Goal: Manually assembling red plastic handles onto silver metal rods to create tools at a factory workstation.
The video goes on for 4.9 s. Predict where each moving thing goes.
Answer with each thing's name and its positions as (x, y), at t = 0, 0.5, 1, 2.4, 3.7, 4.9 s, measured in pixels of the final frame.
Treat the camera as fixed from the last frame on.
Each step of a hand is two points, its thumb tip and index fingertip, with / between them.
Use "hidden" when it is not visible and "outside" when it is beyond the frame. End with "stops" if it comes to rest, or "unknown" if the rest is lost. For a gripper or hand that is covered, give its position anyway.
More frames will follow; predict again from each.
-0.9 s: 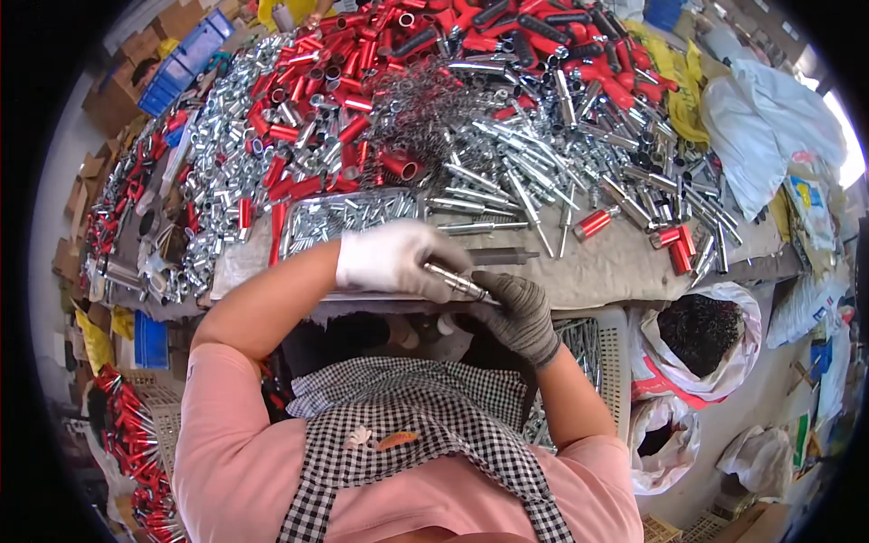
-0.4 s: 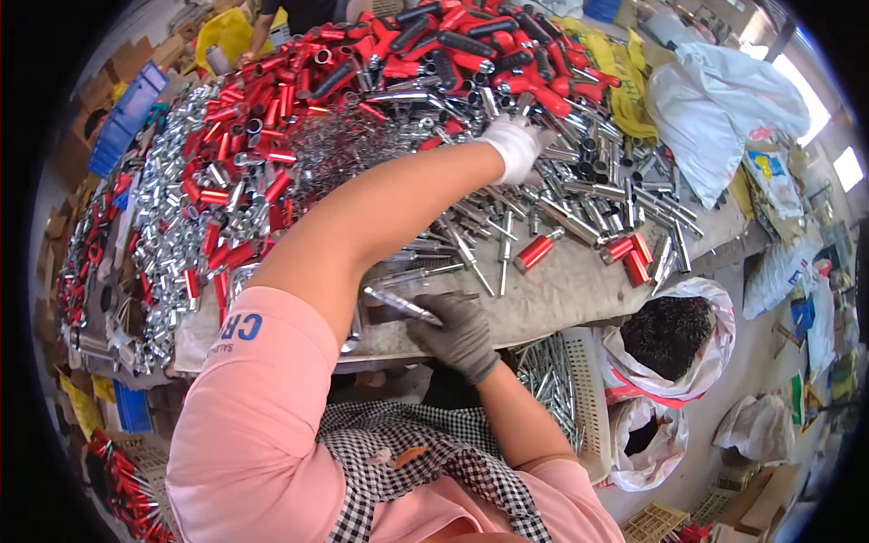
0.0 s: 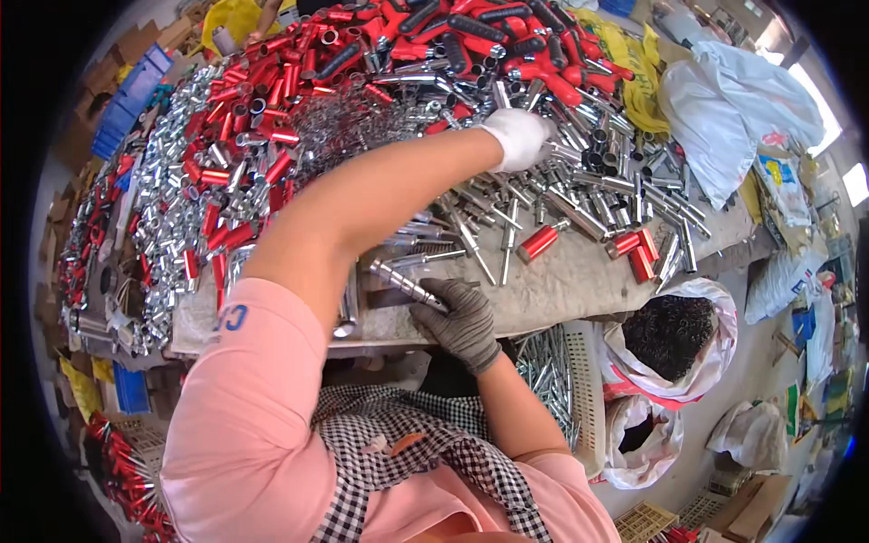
silver metal rod with spring: (409, 286) (396, 316) hidden hidden hidden hidden
slotted chrome metal tube: (559, 151) (292, 314) (310, 406) (339, 386) (312, 411) (313, 446)
left hand: (537, 153)/(538, 139) (272, 320)/(280, 286) (313, 419)/(307, 396) (322, 391)/(319, 382) (309, 429)/(297, 404) (294, 457)/(287, 457)
right hand: (414, 311)/(423, 286) (406, 342)/(406, 314) (328, 432)/(324, 381) (349, 394)/(345, 357) (341, 416)/(329, 386) (344, 445)/(320, 432)

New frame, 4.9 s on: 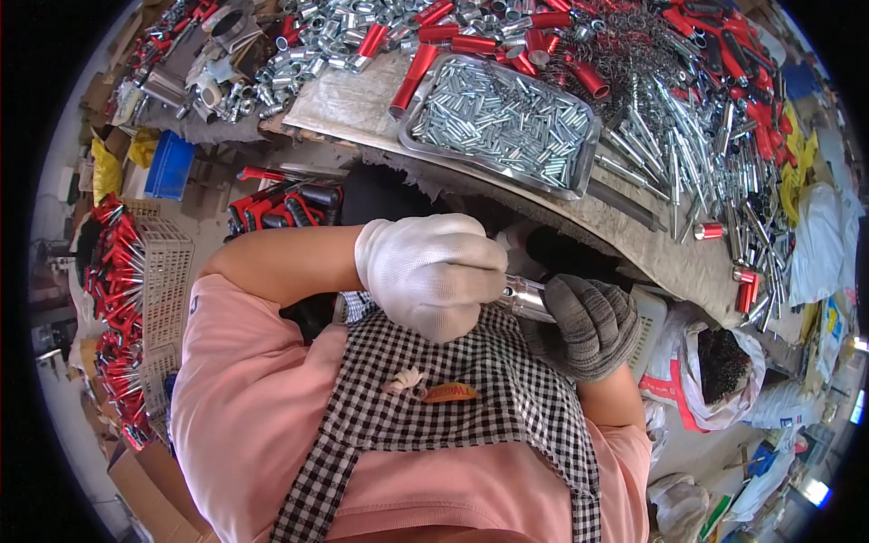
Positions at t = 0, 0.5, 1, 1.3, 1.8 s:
slotted chrome metal tube: (523, 296) (532, 293) (530, 281) (730, 300) (690, 282)
left hand: (455, 299)/(461, 296) (472, 297)/(500, 282) (510, 287)/(546, 244) (555, 225)/(571, 176) (543, 278)/(570, 244)
right hand: (527, 308)/(547, 283) (526, 299)/(555, 274) (560, 312)/(530, 290) (691, 319)/(722, 316) (670, 310)/(692, 299)

